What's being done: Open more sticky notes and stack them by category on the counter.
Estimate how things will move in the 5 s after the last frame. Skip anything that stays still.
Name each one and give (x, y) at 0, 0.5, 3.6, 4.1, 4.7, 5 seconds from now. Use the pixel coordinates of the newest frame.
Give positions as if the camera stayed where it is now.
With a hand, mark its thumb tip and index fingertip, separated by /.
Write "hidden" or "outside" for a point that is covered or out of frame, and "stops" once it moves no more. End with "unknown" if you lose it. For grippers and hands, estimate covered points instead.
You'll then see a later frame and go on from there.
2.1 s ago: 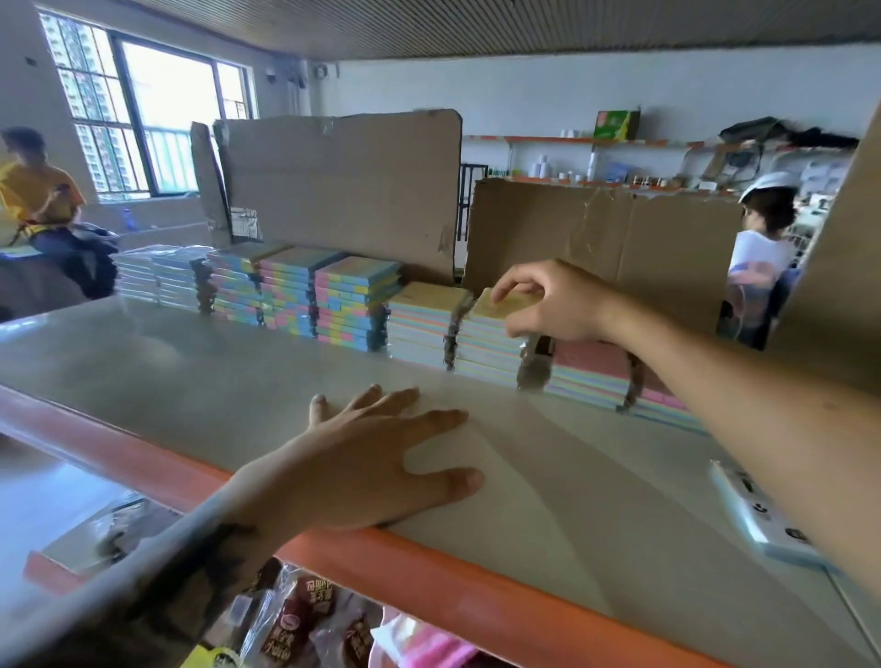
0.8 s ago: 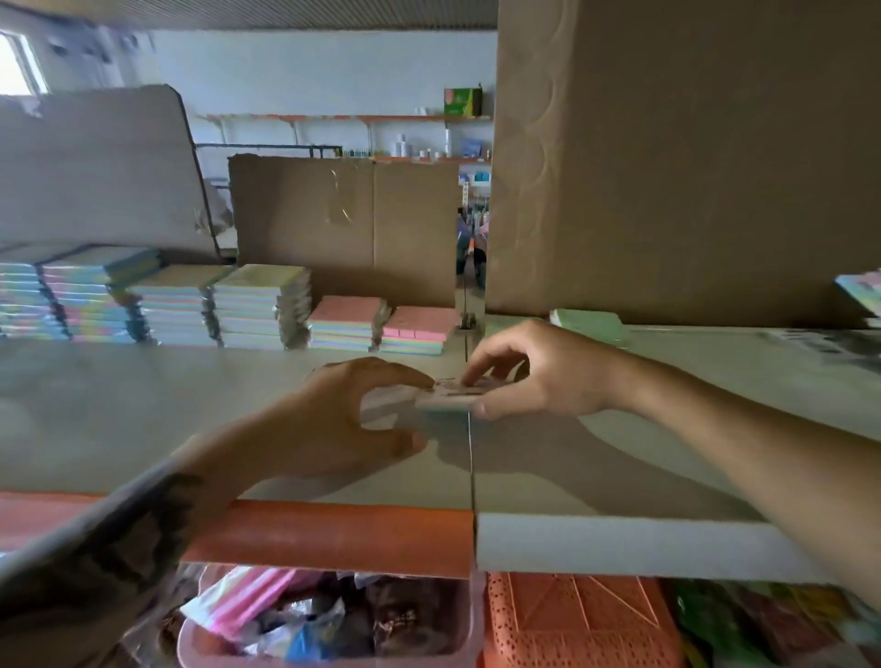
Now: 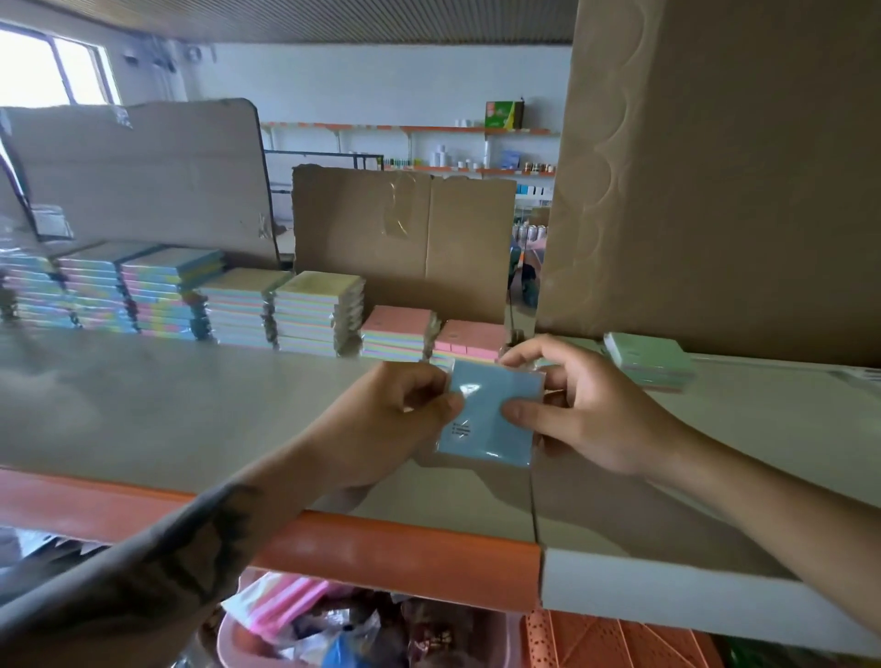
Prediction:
blue sticky note pack: (490, 412) (448, 382) hidden hidden hidden hidden
left hand: (459, 399)/(446, 419) (408, 385)/(409, 364) outside outside/(100, 399) outside/(740, 548) outside
right hand: (503, 409)/(505, 371) (430, 441)/(422, 333) outside (85, 482)/(180, 409) outside/(842, 587) outside

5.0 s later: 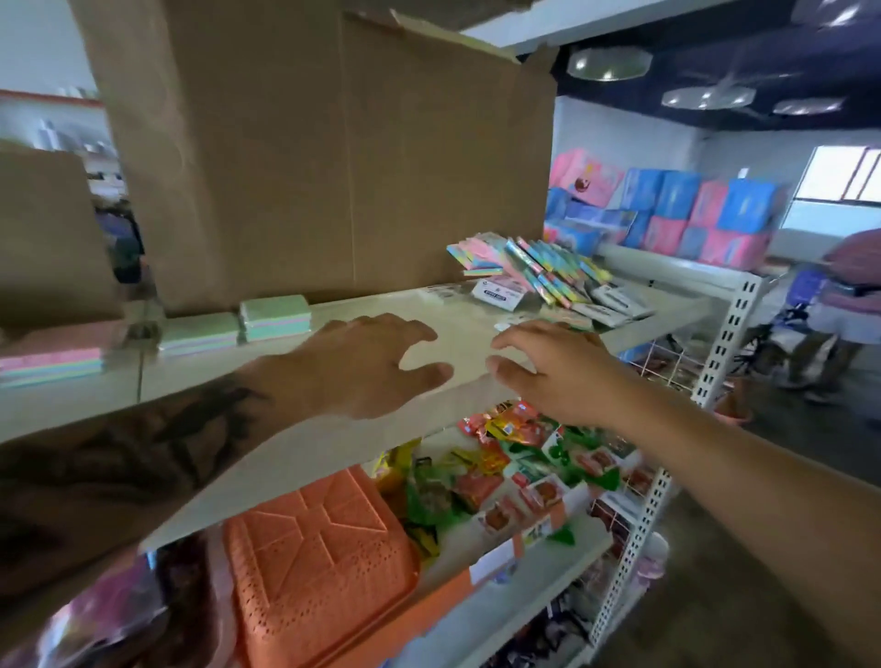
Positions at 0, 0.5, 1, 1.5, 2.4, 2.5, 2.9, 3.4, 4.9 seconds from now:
blue sticky note pack: (515, 325) (549, 314) (539, 311) (421, 336) (48, 426) (41, 430) (41, 430) (41, 430) (11, 431)
green sticky note pack: (567, 318) (578, 310) (560, 297) (451, 310) (232, 356) (197, 358) (190, 349) (162, 311) (170, 318)
left hand: (456, 360)/(442, 330) (575, 333)/(540, 294) (532, 333)/(503, 302) (400, 361)/(361, 324) (165, 415)/(150, 366) (161, 397)/(155, 356) (215, 401)/(170, 305) (180, 345)/(151, 281) (80, 481)/(109, 399)
right hand: (488, 356)/(492, 341) (565, 330)/(562, 305) (564, 312)/(560, 310) (473, 329)/(473, 318) (266, 370)/(227, 357) (259, 364)/(224, 347) (240, 352)/(223, 345) (231, 395)/(232, 359) (147, 425)/(148, 418)

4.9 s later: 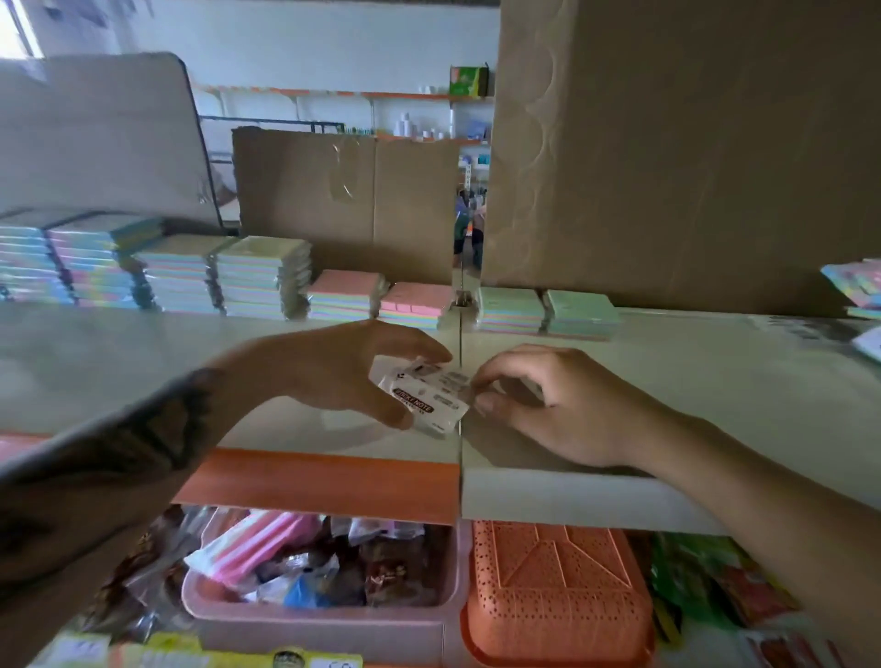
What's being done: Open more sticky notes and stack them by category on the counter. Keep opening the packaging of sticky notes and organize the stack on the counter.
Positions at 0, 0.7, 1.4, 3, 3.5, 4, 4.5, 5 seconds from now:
blue sticky note pack: (424, 393) (453, 364) (381, 358) outside outside outside stops
left hand: (419, 426)/(447, 362) (437, 366)/(422, 365) (375, 342)/(368, 357) outside outside outside/(16, 330) (435, 515)/(467, 425) outside/(818, 385)
right hand: (475, 399)/(470, 389) (484, 354)/(480, 367) (395, 413)/(390, 316) outside outside outside/(79, 299) (601, 498)/(621, 427) outside

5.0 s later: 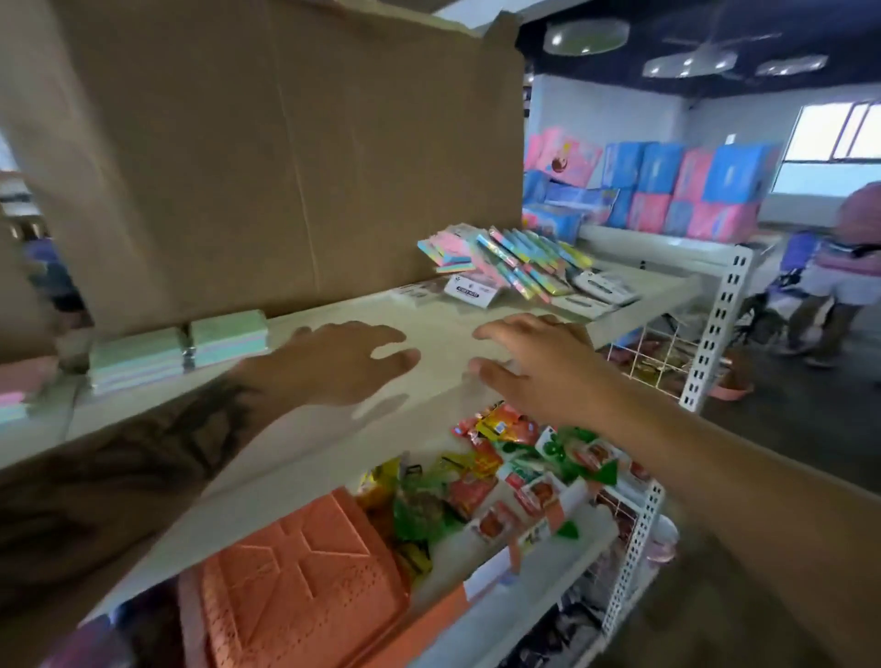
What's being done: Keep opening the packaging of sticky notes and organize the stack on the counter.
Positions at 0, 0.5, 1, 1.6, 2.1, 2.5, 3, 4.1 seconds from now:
rainbow striped sticky note pack: hidden hidden (563, 244) (555, 239) (432, 260) (90, 437) outside hidden
rainbow striped sticky note pack: hidden (576, 249) (590, 248) (585, 243) (506, 239) (259, 349) outside outside
left hand: (424, 343)/(407, 331) (518, 261)/(503, 236) (580, 257)/(560, 219) (567, 252)/(547, 212) (455, 283)/(404, 231) (109, 469)/(35, 390) outside unknown
right hand: (471, 358)/(473, 329) (554, 259)/(559, 244) (593, 267)/(588, 244) (592, 264)/(573, 239) (514, 261)/(490, 236) (269, 383)/(238, 344) outside unknown

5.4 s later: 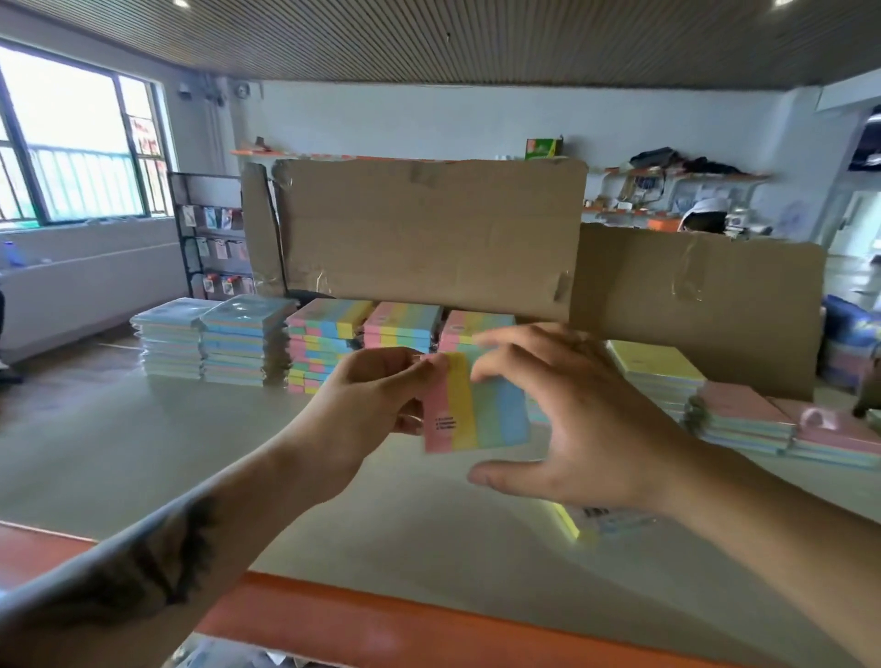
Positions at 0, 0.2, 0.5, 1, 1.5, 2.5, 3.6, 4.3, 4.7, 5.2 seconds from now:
rainbow striped sticky note pack: (475, 401) (474, 389) (479, 305) (475, 317) stops
rainbow striped sticky note pack: (595, 518) (595, 518) (595, 518) (595, 518) (595, 518) (449, 455) (403, 304) (407, 312) (415, 317) (415, 317)
left hand: (443, 358)/(446, 387) (449, 353)/(446, 394) (434, 504)/(425, 426) (431, 513)/(423, 428) (436, 516)/(421, 431) (444, 541)/(436, 409) (391, 332)/(390, 282) (405, 336)/(411, 293) (443, 372)/(438, 306) (814, 623)/(703, 482)
right hand: (473, 484)/(473, 385) (471, 445)/(466, 360) (463, 332)/(464, 293) (457, 341)/(463, 319) (593, 555)/(525, 467) (452, 504)/(472, 436) (451, 517)/(442, 452) (456, 516)/(443, 452) (469, 487)/(464, 422) outside/(783, 489)

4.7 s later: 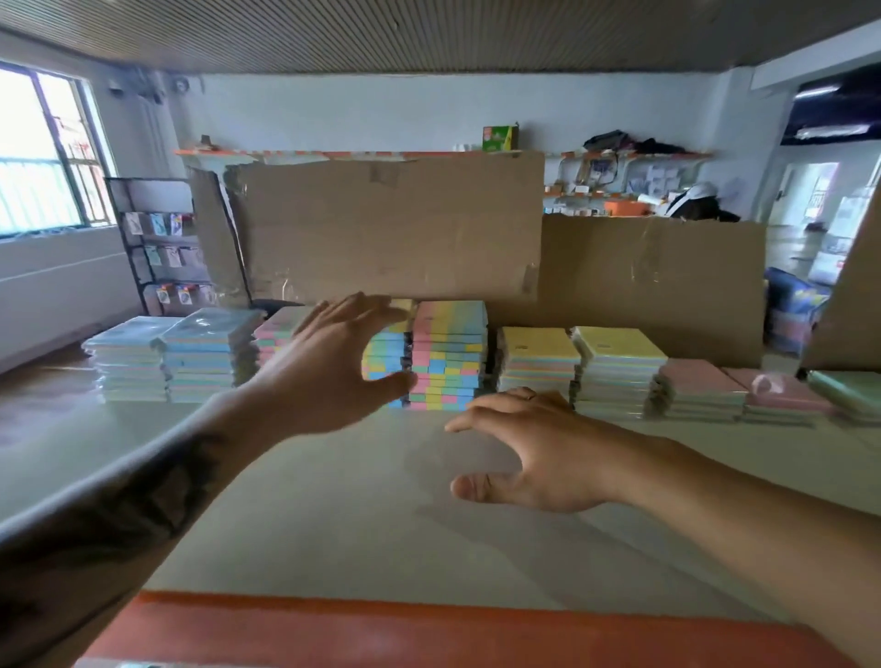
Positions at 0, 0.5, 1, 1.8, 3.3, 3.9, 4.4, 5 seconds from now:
rainbow striped sticky note pack: hidden hidden hidden hidden outside outside outside (725, 504)
rainbow striped sticky note pack: hidden hidden hidden hidden outside outside outside (876, 503)
left hand: (420, 373)/(409, 308) (772, 575)/(670, 456) outside outside outside outside outside/(868, 510) (762, 535)/(692, 472)
right hand: (454, 484)/(444, 420) (832, 557)/(740, 455) outside outside outside outside outside outside/(780, 470)

